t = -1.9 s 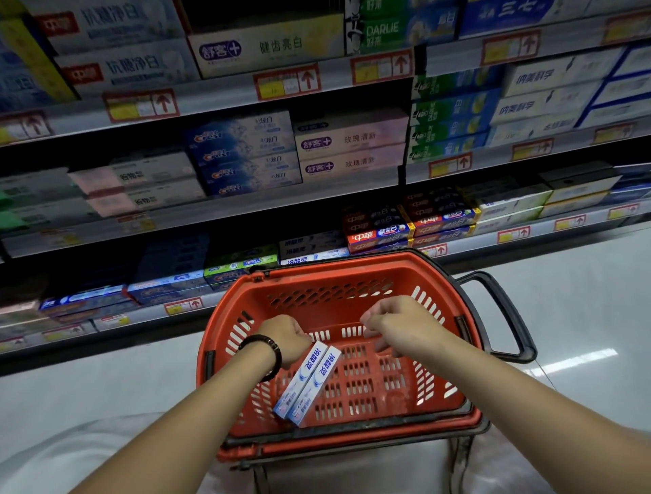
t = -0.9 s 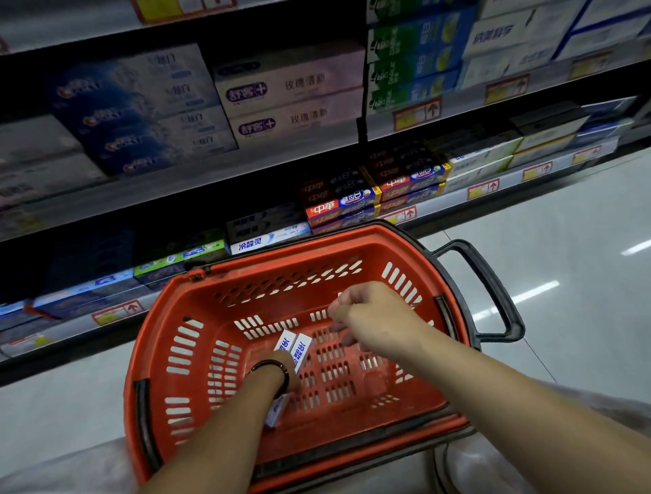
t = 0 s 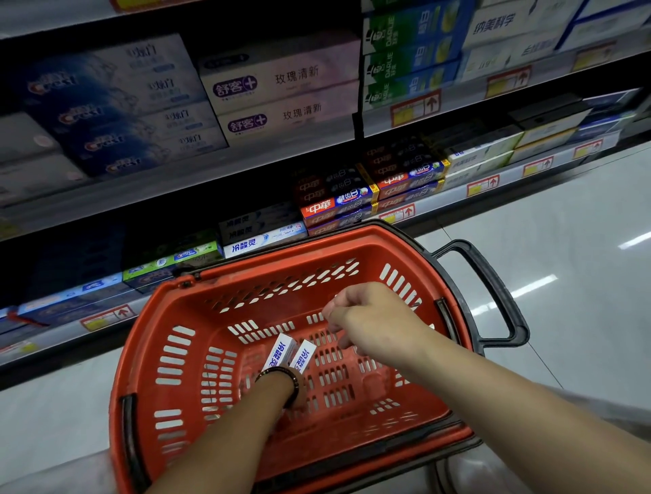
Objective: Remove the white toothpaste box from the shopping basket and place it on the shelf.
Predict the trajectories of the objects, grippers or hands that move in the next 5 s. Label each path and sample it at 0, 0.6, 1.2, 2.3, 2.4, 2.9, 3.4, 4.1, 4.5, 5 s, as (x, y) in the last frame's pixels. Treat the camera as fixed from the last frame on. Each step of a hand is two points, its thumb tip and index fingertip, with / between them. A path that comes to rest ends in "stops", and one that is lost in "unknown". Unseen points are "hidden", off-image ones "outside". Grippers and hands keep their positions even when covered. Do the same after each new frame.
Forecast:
white and blue toothpaste box: (292, 379) (297, 372) (299, 368) (296, 306) (300, 298) (297, 285) (296, 288) (274, 271) (252, 246) (238, 205)
left hand: (300, 397)/(293, 382) (308, 385)/(304, 364) (293, 377)/(303, 355) (286, 308)/(291, 280) (282, 306)/(281, 269) (238, 293)/(208, 251) (222, 295)/(223, 272) (210, 275)/(196, 269) (187, 262)/(183, 247) (185, 221)/(198, 225)
right hand: (332, 309)/(327, 320) (336, 308)/(329, 318) (337, 318)/(334, 328) (337, 337)/(325, 307) (332, 324)/(326, 301) (337, 292)/(340, 285) (344, 267)/(357, 261) (342, 247)/(345, 252) (321, 224)/(324, 225) (296, 197)/(292, 192)

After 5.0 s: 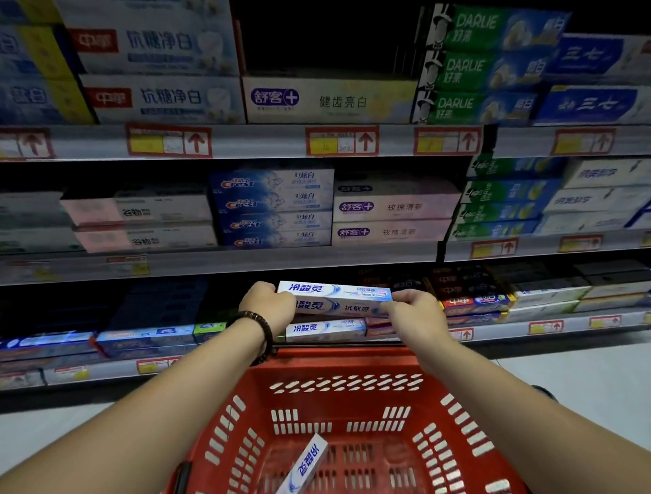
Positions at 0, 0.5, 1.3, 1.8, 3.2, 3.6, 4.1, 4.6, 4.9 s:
white and blue toothpaste box: (335, 299) (323, 293) (326, 302) (324, 305) (331, 313) stops
left hand: (284, 301)/(293, 307) (279, 300)/(282, 304) (288, 298)/(286, 300) (290, 303)/(290, 307) (306, 309)/(308, 320) (316, 327)/(316, 337) (324, 361)/(320, 374) (319, 395)/(313, 393) (301, 405)/(299, 407)
right hand: (384, 304)/(381, 298) (359, 293)/(364, 285) (362, 302)/(365, 302) (357, 302)/(362, 301) (391, 311)/(384, 317) (396, 328)/(396, 345) (409, 366)/(406, 382) (434, 408)/(423, 412) (417, 414)/(408, 422)

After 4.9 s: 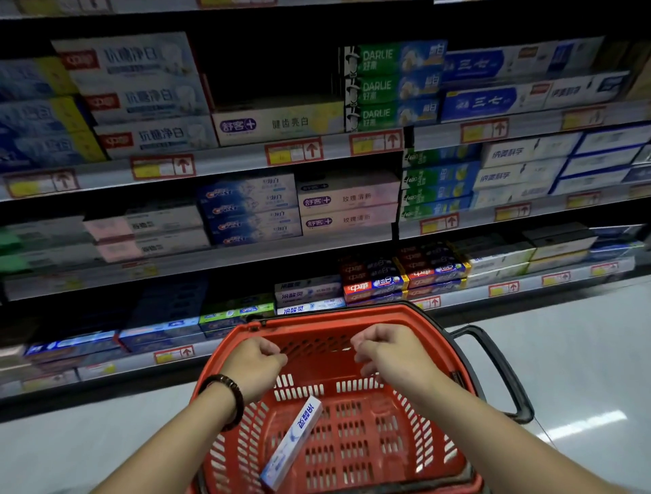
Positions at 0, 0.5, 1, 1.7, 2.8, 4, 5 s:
white and blue toothpaste box: (292, 443) (292, 443) (292, 443) (298, 434) (299, 424) (312, 343) (317, 317)
left hand: (281, 351)/(280, 352) (289, 377)/(288, 385) (291, 399)/(287, 407) (304, 433)/(295, 419) (303, 414)/(301, 404) (311, 325)/(301, 333) (271, 300)/(281, 304)
right hand: (360, 341)/(354, 347) (355, 351)/(353, 362) (366, 356)/(361, 361) (364, 355)/(358, 361) (367, 352)/(362, 361) (327, 372)/(346, 351) (355, 323)/(349, 330)

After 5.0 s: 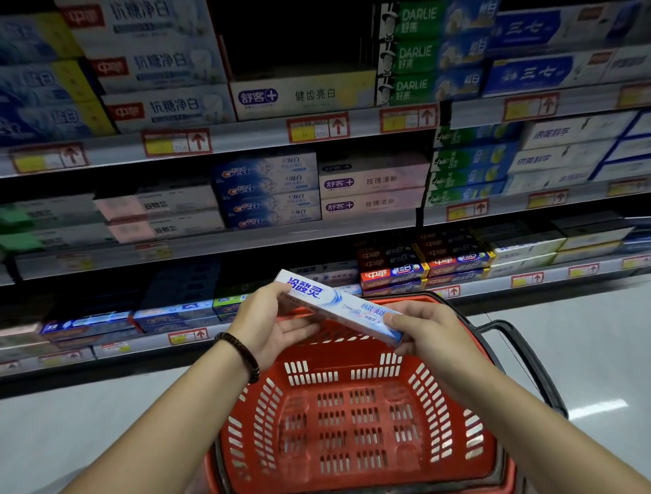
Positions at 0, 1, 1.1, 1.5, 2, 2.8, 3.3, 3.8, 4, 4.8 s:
white and blue toothpaste box: (340, 308) (343, 287) (347, 284) (340, 268) (328, 256) (323, 270) (324, 280) stops
left hand: (293, 290)/(303, 293) (286, 274)/(289, 284) (286, 270)/(294, 283) (283, 267)/(290, 264) (284, 267)/(291, 264) (285, 277)/(287, 276) (288, 280)/(287, 283) (292, 282)/(287, 286) (293, 286)/(288, 287) (299, 293)/(284, 285)
right hand: (383, 317)/(377, 324) (403, 272)/(405, 291) (410, 265)/(406, 284) (397, 269)/(395, 261) (372, 254)/(373, 251) (352, 270)/(355, 270) (354, 276)/(357, 277) (353, 277)/(365, 280) (359, 278)/(364, 279) (352, 282)/(361, 268)

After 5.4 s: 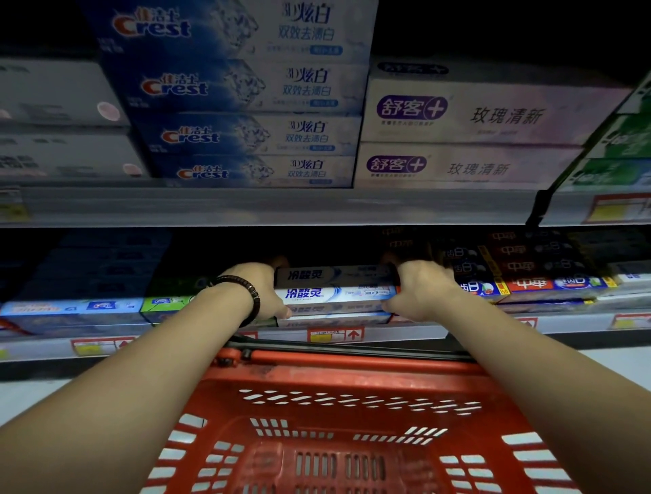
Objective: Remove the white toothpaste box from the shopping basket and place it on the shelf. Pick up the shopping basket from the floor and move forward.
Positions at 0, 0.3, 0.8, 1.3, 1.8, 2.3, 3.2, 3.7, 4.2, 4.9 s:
left hand: (290, 314)/(272, 291) (288, 320)/(278, 283) (288, 319)/(275, 289) (289, 318)/(276, 284) (305, 318)/(276, 277) (392, 315)/(374, 264) (421, 313)/(394, 282) (412, 314)/(393, 281) (409, 315)/(394, 283) (414, 322)/(401, 288)
right hand: (384, 300)/(393, 279) (385, 305)/(396, 285) (386, 303)/(396, 285) (385, 309)/(391, 280) (393, 315)/(423, 281) (469, 321)/(480, 268) (492, 307)/(524, 290) (486, 301)/(519, 287) (484, 304)/(490, 271) (496, 307)/(495, 251)

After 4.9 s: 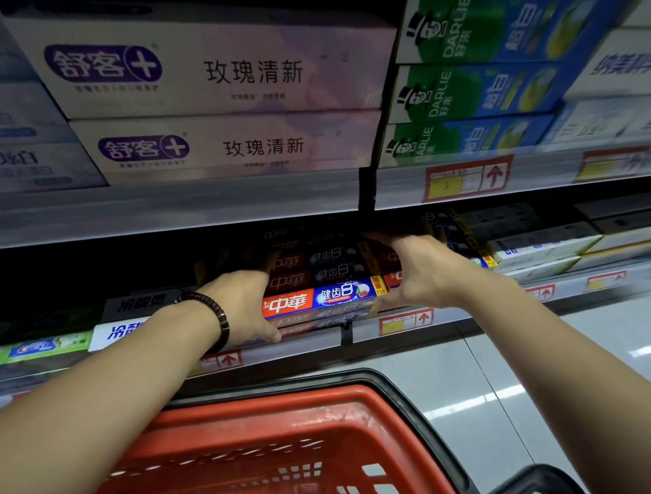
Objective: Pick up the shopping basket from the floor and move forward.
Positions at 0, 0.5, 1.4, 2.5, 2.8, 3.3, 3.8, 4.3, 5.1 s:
left hand: (283, 336)/(265, 298) (339, 324)/(323, 261) (415, 295)/(397, 270) (430, 287)/(435, 247) (428, 288)/(438, 250) (424, 285)/(434, 253) (428, 287)/(436, 251) (424, 280)/(432, 257) (434, 286)/(420, 277)
right hand: (371, 305)/(373, 242) (460, 289)/(472, 242) (466, 278)/(490, 263) (484, 285)/(485, 259) (489, 283)/(486, 256) (488, 278)/(487, 256) (493, 282)/(493, 254) (480, 284)/(482, 261) (469, 262)/(466, 254)

